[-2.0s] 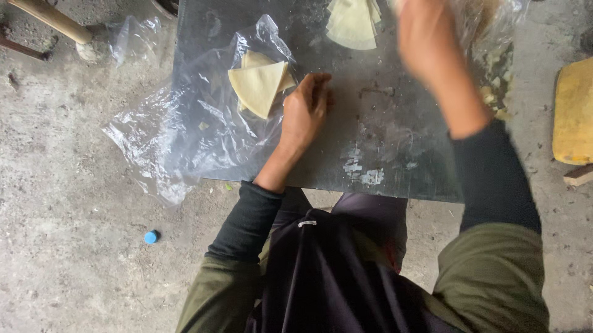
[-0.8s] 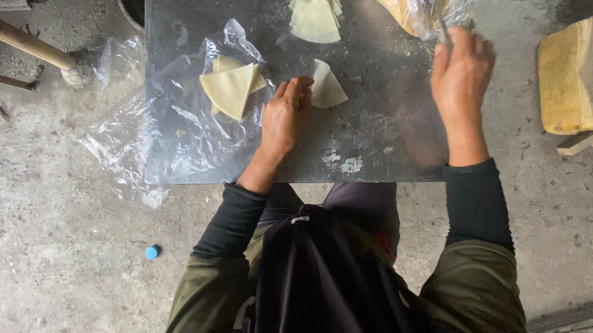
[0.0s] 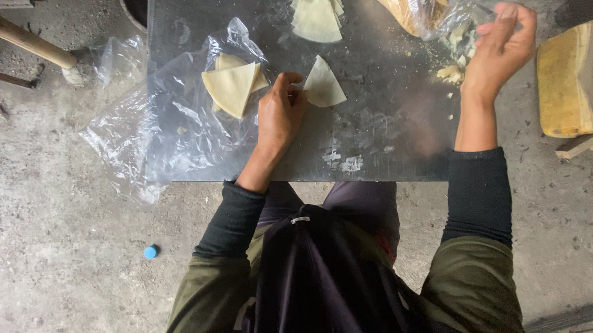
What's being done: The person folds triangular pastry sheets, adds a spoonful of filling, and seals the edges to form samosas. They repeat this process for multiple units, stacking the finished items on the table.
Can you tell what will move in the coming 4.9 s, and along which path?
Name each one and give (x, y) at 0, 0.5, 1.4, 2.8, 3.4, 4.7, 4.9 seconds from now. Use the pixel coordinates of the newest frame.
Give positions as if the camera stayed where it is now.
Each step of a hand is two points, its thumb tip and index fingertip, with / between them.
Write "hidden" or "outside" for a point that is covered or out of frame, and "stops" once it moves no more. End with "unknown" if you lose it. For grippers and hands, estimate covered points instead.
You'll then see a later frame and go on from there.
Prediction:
metal spoon: (480, 9) (494, 31) (347, 94) (431, 47) stops
left hand: (303, 92)/(296, 78) (301, 90)/(294, 77) (297, 90)/(293, 79) (308, 92)/(303, 77) (311, 94)/(310, 82) (312, 96)/(313, 85) (316, 90)/(308, 80)
right hand: (510, 10)/(500, 10) (538, 48)/(528, 46) (380, 116)/(373, 107) (341, 98)/(337, 93) (329, 96)/(326, 86) (333, 95)/(330, 90) (328, 92)/(326, 86)

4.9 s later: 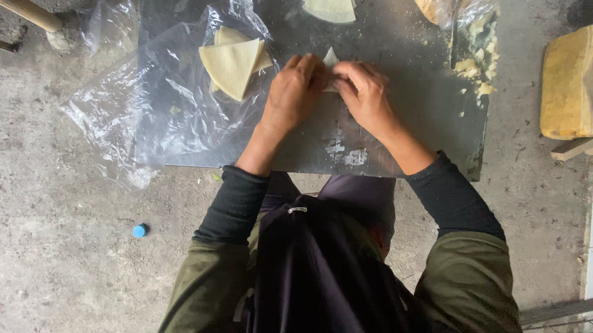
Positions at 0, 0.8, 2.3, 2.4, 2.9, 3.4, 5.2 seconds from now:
triangular pastry sheet: (330, 70) (328, 66) (329, 70) (324, 65) (330, 54) (320, 214) hidden
left hand: (326, 78)/(318, 67) (317, 75)/(313, 67) (314, 78)/(319, 62) (312, 75)/(313, 56) (303, 66)/(305, 51) stops
right hand: (338, 81)/(336, 74) (330, 81)/(333, 76) (339, 81)/(337, 67) (335, 80)/(335, 53) (334, 59)/(332, 39) (327, 213)/(323, 204) outside

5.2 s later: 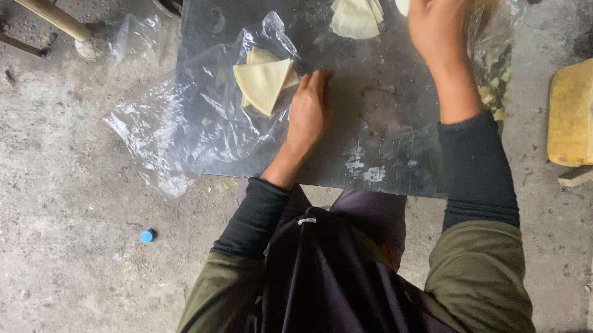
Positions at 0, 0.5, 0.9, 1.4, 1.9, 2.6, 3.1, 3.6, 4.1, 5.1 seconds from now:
triangular pastry sheet: (402, 6) (350, 76) (350, 92) stops
metal spoon: (470, 66) (470, 66) (470, 66) (502, 25) (506, 35) (530, 40) (529, 57) (395, 101) (385, 100) (466, 46)
left hand: (327, 81)/(328, 71) (339, 82)/(328, 71) (334, 87)/(329, 74) (337, 90)/(336, 73) (335, 91)/(331, 75) (336, 91)/(331, 79) (331, 91)/(327, 80) (327, 89)/(325, 82) (330, 92)/(326, 81) (336, 96)/(338, 79)
right hand: outside/(429, 2) (349, 104)/(351, 95) (451, 95)/(483, 61) (507, 32)/(516, 20) (530, 34)/(520, 31) (562, 56)/(548, 51) (570, 80)/(566, 77) (431, 114)/(422, 106) (415, 126)/(410, 118) (454, 81)/(459, 54)

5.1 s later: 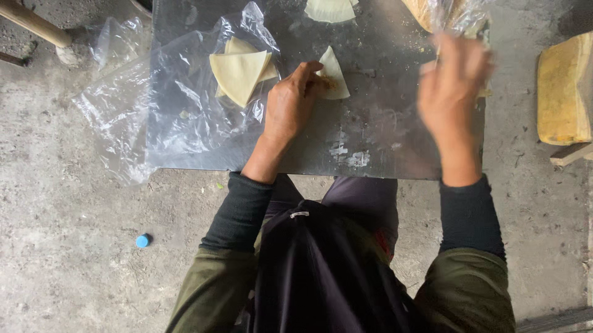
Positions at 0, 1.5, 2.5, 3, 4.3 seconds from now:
metal spoon: (444, 26) (448, 50) stops
left hand: (317, 84)/(318, 67) (321, 94)/(328, 83) (328, 73)/(318, 63) (322, 81)/(320, 74) (327, 70)/(323, 65)
right hand: (435, 64)/(436, 35) (332, 98)/(330, 91) (332, 89)/(333, 82) (329, 88)/(335, 80) (339, 72)/(339, 65)

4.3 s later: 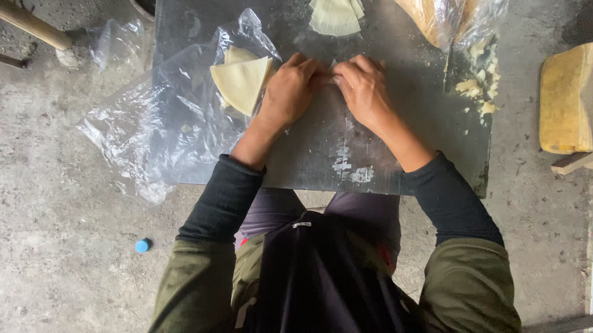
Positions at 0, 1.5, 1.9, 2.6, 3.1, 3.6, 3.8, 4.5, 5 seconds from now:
triangular pastry sheet: (329, 76) (346, 68) hidden hidden hidden hidden hidden hidden hidden
triangular pastry sheet: hidden hidden hidden outside (340, 0) outside (330, 51) (336, 79) (334, 82)
metal spoon: (447, 62) (447, 62) (447, 62) (447, 62) (447, 62) (447, 62) (447, 62) (449, 48) (479, 34)
left hand: (324, 78)/(320, 72) (299, 50)/(303, 33) (300, 51)/(304, 40) (292, 55)/(295, 40) (294, 59)/(294, 41) (306, 59)/(309, 49) (306, 59)/(311, 55) (315, 81)/(319, 70) (309, 80)/(310, 61)
right hand: (336, 78)/(336, 71) (354, 71)/(349, 71) (328, 189)/(336, 192) (313, 39)/(318, 24) outside outside (330, 74)/(333, 65) (430, 71)/(450, 53) (495, 34)/(488, 30)

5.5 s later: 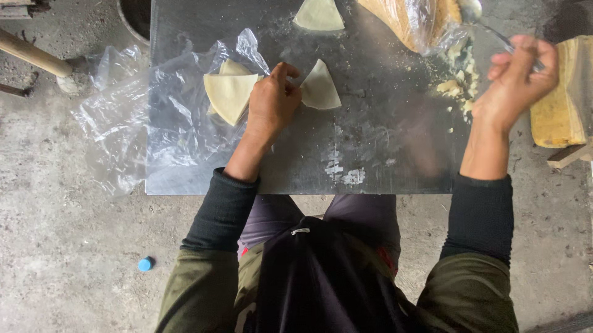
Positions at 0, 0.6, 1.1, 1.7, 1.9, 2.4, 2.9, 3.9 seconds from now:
metal spoon: (498, 37) (359, 90) (361, 83) (432, 55) stops
left hand: (293, 88)/(293, 75) (295, 88)/(293, 75) (294, 85)/(293, 73) (298, 90)/(300, 75) (302, 90)/(301, 76) (305, 92)/(302, 80) (307, 97)/(305, 90) (310, 97)/(310, 90)
right hand: (527, 41)/(519, 45) (386, 91)/(379, 87) (390, 109)/(391, 100) (420, 83)/(443, 33) (357, 115)/(356, 98) (335, 96)/(334, 95) (337, 103)/(336, 100) (321, 106)/(319, 100)

